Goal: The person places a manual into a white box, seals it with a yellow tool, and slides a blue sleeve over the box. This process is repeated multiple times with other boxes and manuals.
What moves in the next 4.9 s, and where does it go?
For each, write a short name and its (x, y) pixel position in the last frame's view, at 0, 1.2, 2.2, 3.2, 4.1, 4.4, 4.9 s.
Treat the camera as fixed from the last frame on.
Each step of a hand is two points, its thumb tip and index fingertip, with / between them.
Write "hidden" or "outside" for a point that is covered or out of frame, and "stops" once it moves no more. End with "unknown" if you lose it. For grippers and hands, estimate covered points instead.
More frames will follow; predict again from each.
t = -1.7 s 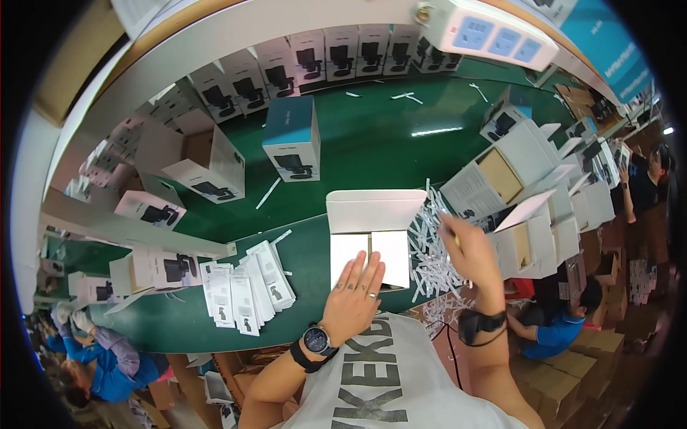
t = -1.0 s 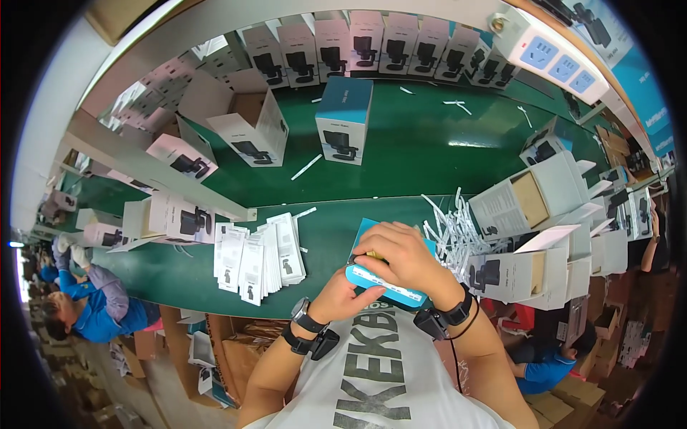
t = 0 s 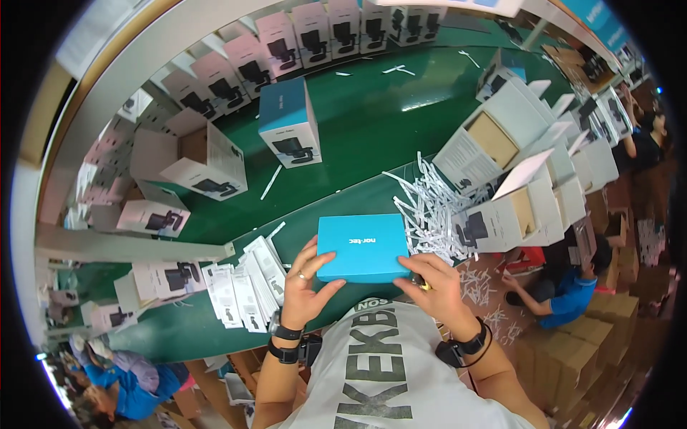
yellow-handled tool: (421, 283) hidden (436, 279) hidden (409, 286) (402, 286) (400, 279)
white box with blue lid: (362, 249) (357, 252) (340, 122) stops
white box with blue lid: (204, 161) (204, 161) (175, 166) (313, 247) (301, 244) (301, 244) (315, 239)
white folded manual: hidden hidden hidden (255, 292) (252, 252) (251, 237) hidden
left hand: (345, 287)/(336, 256) (364, 284)/(366, 233) (204, 147)/(200, 146) (266, 285)/(251, 285) (254, 267)/(255, 248) (258, 260)/(262, 242) (274, 261)/(263, 225)
right hand: (398, 286)/(402, 259) (388, 275)/(386, 267) (424, 260)/(420, 253) (381, 241)/(387, 219) (398, 275)/(391, 271) (391, 277)/(385, 272) (385, 278)/(381, 273)

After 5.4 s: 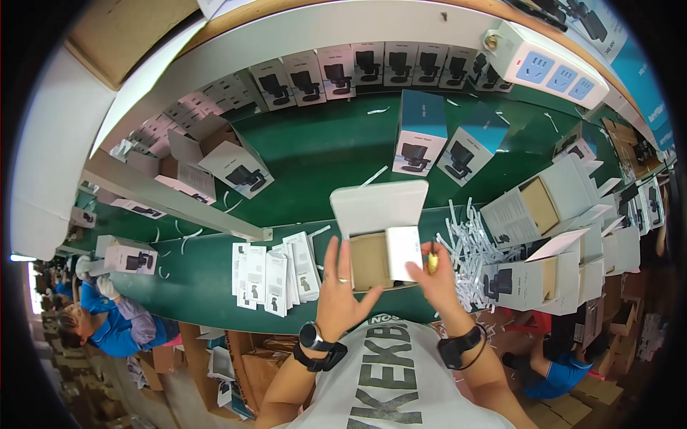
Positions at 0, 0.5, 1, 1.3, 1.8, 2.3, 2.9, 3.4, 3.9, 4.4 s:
yellow-handled tool: (433, 261) (427, 244) (422, 257) (438, 262) (423, 239) (406, 232) (401, 305) (384, 293) (380, 306) hidden
white box with blue lid: (381, 249) (372, 257) (373, 257) (377, 256) (374, 254) (363, 260) (335, 275) (330, 269) (329, 272) (319, 264)
left hand: (375, 281)/(344, 241) (394, 296)/(385, 253) (397, 296)/(387, 253) (399, 296)/(387, 257) (396, 295)/(386, 266) (379, 301)/(370, 270) (339, 320)/(327, 285) (331, 306)/(321, 286) (331, 314)/(328, 286) (339, 301)/(336, 268)
right hand: (415, 261)/(420, 249) (419, 240)/(421, 235) (412, 258)/(413, 253) (424, 267)/(428, 256) (368, 250)/(368, 239) (374, 228)/(383, 211) (379, 309)/(377, 283) (373, 295)/(370, 271) (377, 298)/(367, 281) (360, 294)/(354, 283)

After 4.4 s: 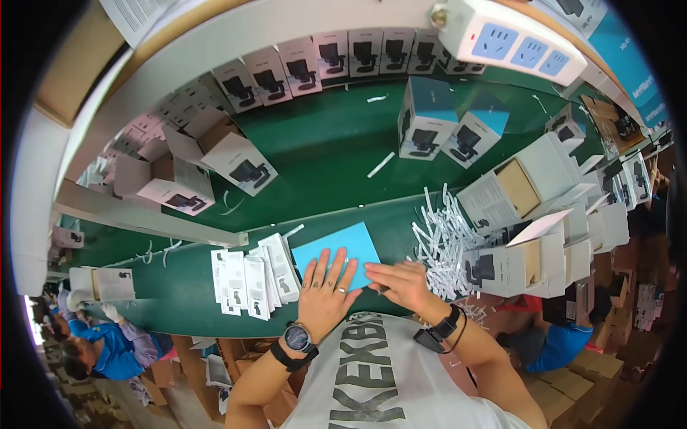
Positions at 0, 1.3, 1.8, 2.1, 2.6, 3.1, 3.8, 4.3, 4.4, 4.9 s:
yellow-handled tool: hidden (421, 278) hidden hidden hidden (422, 287) (399, 252) (393, 248) (391, 248) (394, 255)
white box with blue lid: (336, 257) (387, 144) stops
white box with blue lid: (236, 157) (250, 164) (378, 269) (349, 278) (351, 278) (345, 282) (345, 276) stops
white folded manual: hidden hidden (250, 279) (250, 277) (295, 339) hidden hidden hidden hidden hidden
left hand: (356, 294)/(354, 260) (248, 193)/(252, 185) (262, 283)/(246, 273) (260, 286)/(252, 284) (296, 348)/(277, 335) (322, 318)/(302, 291) (372, 309)/(365, 269) unknown
right hand: (378, 284)/(373, 274) (407, 283)/(407, 274) (414, 259)/(423, 251) (393, 269)/(401, 265) (389, 272)/(397, 267) (399, 290)/(406, 276) (386, 251)/(390, 245) (378, 250)/(384, 249) stops

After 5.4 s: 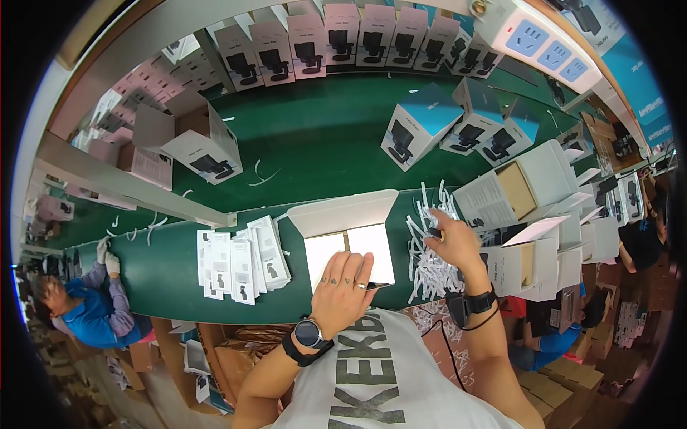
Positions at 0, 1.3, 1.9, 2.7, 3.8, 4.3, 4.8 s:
yellow-handled tool: (435, 233) (383, 290) (397, 293) (408, 296) (391, 279) (397, 303) (407, 292)
white box with blue lid: (348, 252) (340, 253) (350, 247) (394, 123) (405, 120) stops
white box with blue lid: (202, 143) (202, 143) (202, 143) (202, 143) (345, 238) stops
white folded manual: hidden hidden hidden hidden (242, 253) (254, 271) hidden
left hand: (370, 294)/(370, 257) (345, 295)/(347, 263) (344, 284)/(348, 239) (367, 122)/(358, 93) (258, 265)/(239, 254) (244, 291)/(184, 240) (302, 263)/(294, 231)
right hand: (431, 228)/(433, 220) (373, 284)/(373, 266) (370, 280)/(370, 265) (405, 276)/(395, 278) (386, 257)/(392, 240) (391, 290)/(384, 285) (401, 271)/(396, 265)

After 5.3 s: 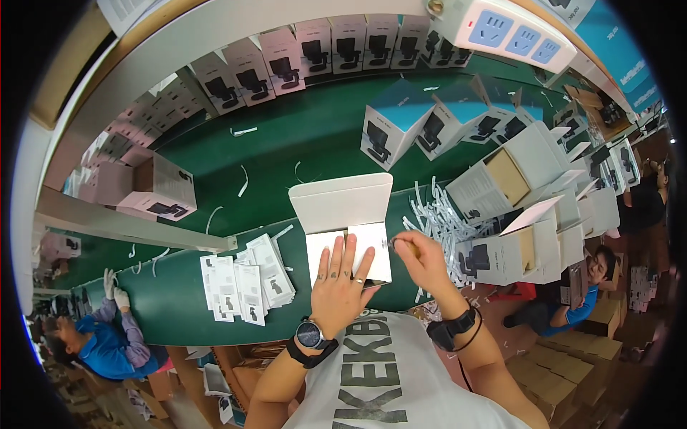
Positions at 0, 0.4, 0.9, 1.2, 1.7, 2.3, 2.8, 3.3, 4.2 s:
yellow-handled tool: (406, 246) (410, 235) (399, 239) (399, 233) (394, 240) (405, 235) (407, 265) (400, 281) (401, 282)
right hand: (395, 246)/(396, 238) (398, 230)/(401, 226) (383, 241)/(389, 232) (384, 231)/(391, 227) (388, 237)/(394, 234) (397, 202)/(381, 206) (389, 281)/(385, 250) (383, 278)/(382, 260) (382, 275)/(378, 266)

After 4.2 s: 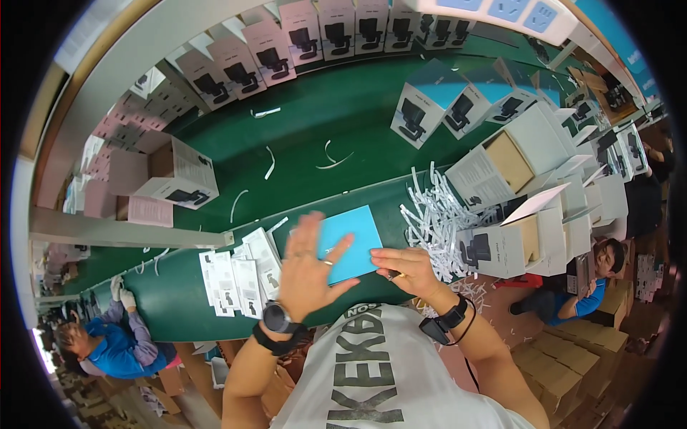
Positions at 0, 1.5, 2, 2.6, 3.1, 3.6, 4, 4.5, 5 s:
yellow-handled tool: (397, 277) (514, 251) (409, 268) (411, 275) (403, 301) (409, 295) (393, 248) (403, 221) (395, 235)
white box with blue lid: (346, 246) (382, 113) stops
white box with blue lid: (501, 246) (509, 227) (361, 233) (348, 233) (345, 234) stops
white folded manual: hidden hidden hidden (231, 301) (235, 282) (296, 249) hidden hidden hidden
left hand: (355, 277)/(355, 236) (469, 228)/(467, 208) (306, 221)/(307, 205) (307, 275)/(271, 251) (241, 293)/(236, 290) (311, 263)/(278, 232) (366, 276)/(355, 240) (369, 277)/(360, 242) unknown
right hand: (378, 269)/(373, 261) (509, 247)/(516, 238) (396, 261)/(406, 251) (405, 242)/(405, 228) (395, 289)/(389, 284) (399, 283)/(393, 280) (376, 248)/(382, 233) (389, 216)/(393, 211) (383, 230)/(387, 225)

